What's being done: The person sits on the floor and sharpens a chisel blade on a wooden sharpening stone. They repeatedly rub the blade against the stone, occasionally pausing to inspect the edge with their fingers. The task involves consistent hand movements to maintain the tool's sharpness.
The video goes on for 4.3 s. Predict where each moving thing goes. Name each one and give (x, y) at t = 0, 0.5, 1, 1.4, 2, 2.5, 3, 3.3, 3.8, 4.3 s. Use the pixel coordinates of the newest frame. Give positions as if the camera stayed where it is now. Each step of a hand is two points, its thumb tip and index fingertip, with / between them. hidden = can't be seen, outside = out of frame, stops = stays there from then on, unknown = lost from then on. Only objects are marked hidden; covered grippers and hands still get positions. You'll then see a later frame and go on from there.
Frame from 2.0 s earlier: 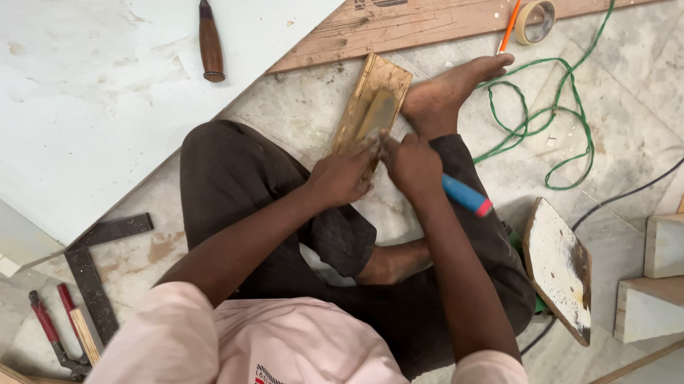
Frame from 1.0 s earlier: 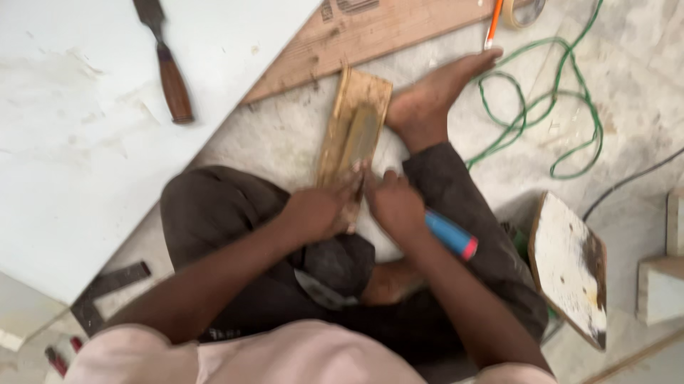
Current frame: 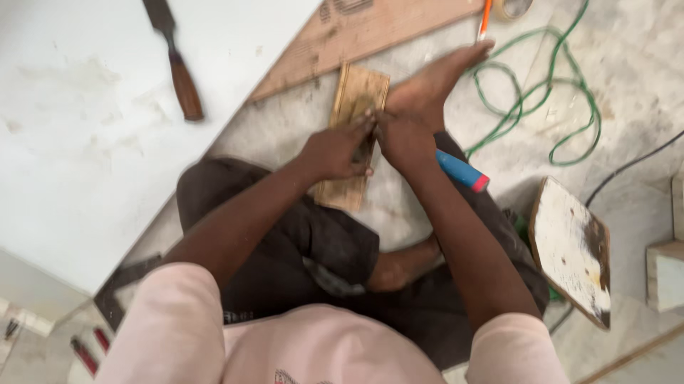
chisel with blue and red handle: (450, 164) (451, 181) (445, 208) (447, 204) (450, 174) (456, 164) (456, 174) (448, 177) (454, 162) (452, 164)
left hand: (367, 176)/(368, 118) (356, 185)/(369, 130) (344, 215)/(365, 158) (349, 201)/(372, 152) (363, 171)/(374, 130) (361, 172)/(373, 123) (364, 167)/(378, 124) (360, 174)/(372, 130) (362, 159)/(375, 114) (363, 170)/(373, 116)
right hand: (379, 132)/(378, 122) (377, 157)/(374, 137) (382, 168)/(373, 146) (382, 159)/(379, 148) (387, 137)/(383, 122) (388, 132)/(383, 123) (392, 137)/(387, 126) (389, 141)/(384, 126) (388, 121)/(385, 111) (383, 127)/(379, 113)

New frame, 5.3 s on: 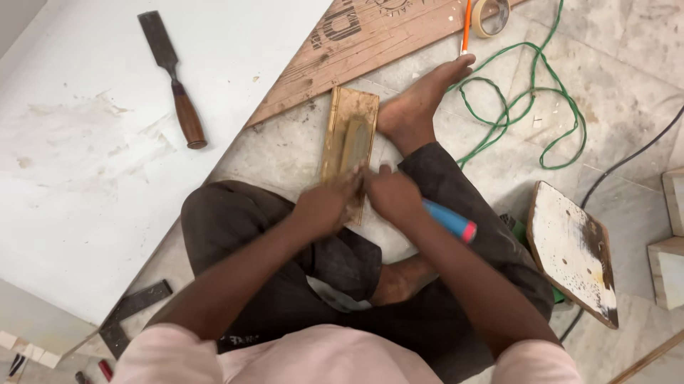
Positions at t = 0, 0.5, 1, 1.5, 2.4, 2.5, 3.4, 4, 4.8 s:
chisel with blue and red handle: (437, 213) (435, 233) (450, 206) (449, 178) (453, 165) (449, 186) (470, 179) (393, 241) (392, 214)
left hand: (352, 212)/(360, 166) (350, 219)/(360, 178) (363, 197)/(370, 159) (363, 177)/(371, 135) (367, 162)/(374, 131) (360, 179)/(372, 143) (374, 150)/(381, 109) (385, 204)/(380, 198) (360, 169)/(360, 169)
right hand: (375, 184)/(366, 165) (374, 192)/(365, 172) (383, 176)/(377, 163) (384, 147)/(379, 133) (384, 137)/(381, 128) (383, 155)/(380, 146) (387, 115)/(392, 100) (424, 184)/(382, 177) (381, 230)/(383, 187)

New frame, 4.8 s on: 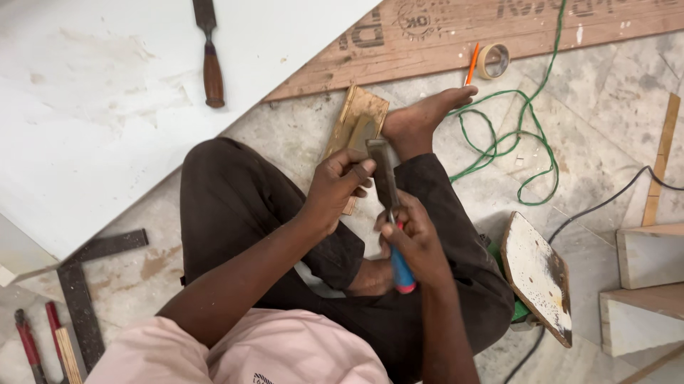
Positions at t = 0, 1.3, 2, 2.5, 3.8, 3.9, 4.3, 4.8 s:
chisel with blue and red handle: (392, 215) (406, 197) (407, 197) (404, 191) (405, 212) (396, 238) (399, 230) (411, 201)
left hand: (372, 169)/(370, 170) (402, 205)/(397, 193) (397, 203)/(395, 196) (396, 199)/(396, 194) (394, 216)/(395, 204) (386, 240)/(386, 230) (387, 237)/(388, 231) (404, 206)/(399, 197)
right hand: (380, 227)/(387, 191) (419, 214)/(417, 193) (416, 216)/(415, 195) (414, 207)/(413, 186) (415, 230)/(414, 210) (414, 244)/(411, 224) (418, 237)/(414, 216) (422, 219)/(421, 201)

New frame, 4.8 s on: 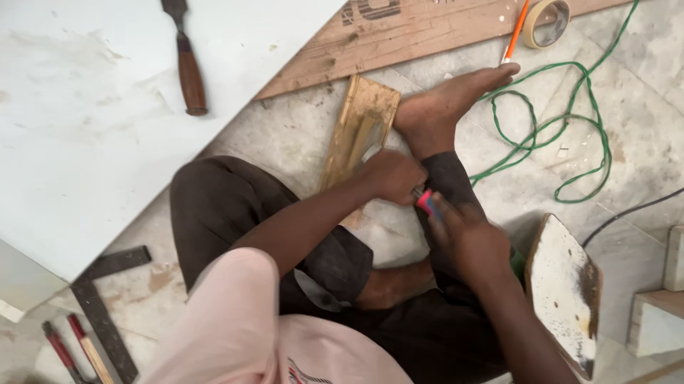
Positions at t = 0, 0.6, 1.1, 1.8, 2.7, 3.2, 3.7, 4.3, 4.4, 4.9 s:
chisel with blue and red handle: (422, 197) (419, 196) (406, 227) (417, 195) (417, 221) (411, 229) (418, 200) (414, 220) (411, 228) (446, 203)
left hand: (415, 199)/(410, 187) (407, 199)/(409, 186) (398, 220)/(401, 209) (404, 196)/(404, 185) (408, 224)/(408, 213) (400, 229)/(400, 219) (406, 200)/(403, 190) (401, 224)/(404, 209) (401, 233)/(402, 220) (439, 198)/(444, 192)
right hand: (433, 225)/(434, 202) (434, 226)/(432, 203) (427, 243)/(424, 216) (430, 217)/(428, 195) (433, 248)/(429, 220) (435, 246)/(425, 217) (427, 223)/(430, 197) (427, 248)/(425, 220) (428, 246)/(427, 220) (463, 215)/(447, 215)

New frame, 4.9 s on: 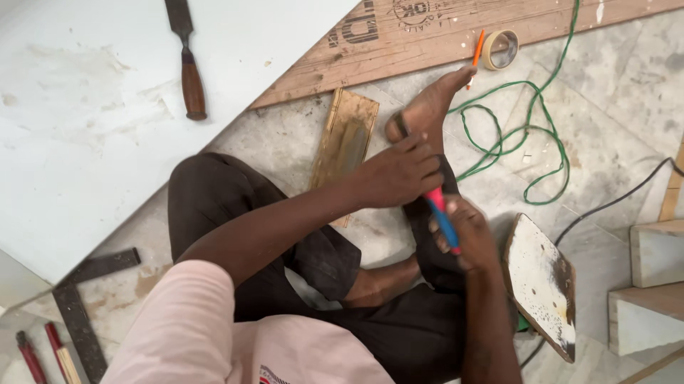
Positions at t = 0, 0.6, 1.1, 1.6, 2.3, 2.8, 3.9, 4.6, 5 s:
chisel with blue and red handle: (432, 192) (396, 180) (391, 185) (390, 173) (366, 182) (364, 175) (359, 187) (424, 214) (424, 210)
sharpening stone on wooden base: (345, 149) (345, 149) (346, 136) (345, 126) (341, 132) stops
left hand: (426, 186)/(430, 179) (359, 199)/(344, 154) (356, 203)/(332, 141) (325, 175)/(322, 137) (335, 193)/(349, 155) (342, 180)/(352, 153) (341, 220)/(355, 167) (355, 201)/(367, 149) (365, 193)/(373, 138)
right hand: (448, 203)/(434, 206) (389, 204)/(399, 190) (380, 201)/(392, 192) (391, 185)/(392, 155) (358, 191)/(363, 158) (358, 176)/(359, 142) (359, 193)/(359, 173) (374, 163)/(375, 141) (375, 162)/(378, 147)

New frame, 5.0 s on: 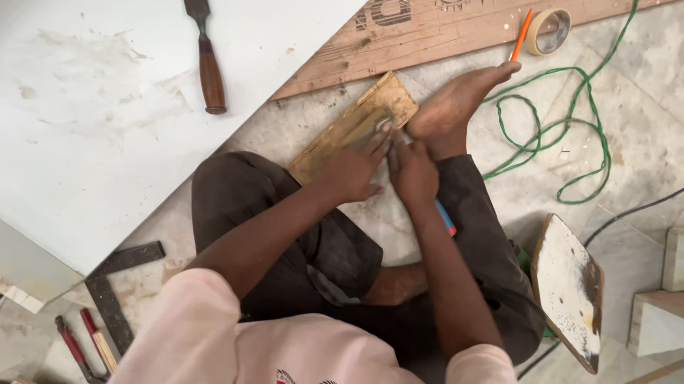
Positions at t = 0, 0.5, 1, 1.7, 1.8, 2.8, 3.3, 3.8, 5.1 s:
chisel with blue and red handle: (441, 213) (431, 236) (426, 247) (450, 206) (439, 226) (439, 225) (439, 232) (461, 221) (458, 217)
left hand: (379, 195)/(390, 137) (356, 215)/(374, 160) (352, 227)/(364, 169) (390, 184)/(396, 126) (366, 204)/(381, 145) (373, 204)/(380, 152) (367, 213)/(379, 161) (388, 202)/(397, 146) (383, 193)/(395, 140)
right hand: (390, 161)/(393, 145) (380, 179)/(385, 163) (374, 187)/(375, 165) (394, 151)/(397, 129) (386, 167)/(388, 147) (388, 168)/(387, 138) (387, 176)/(388, 155) (399, 160)/(401, 139) (398, 157)/(399, 131)

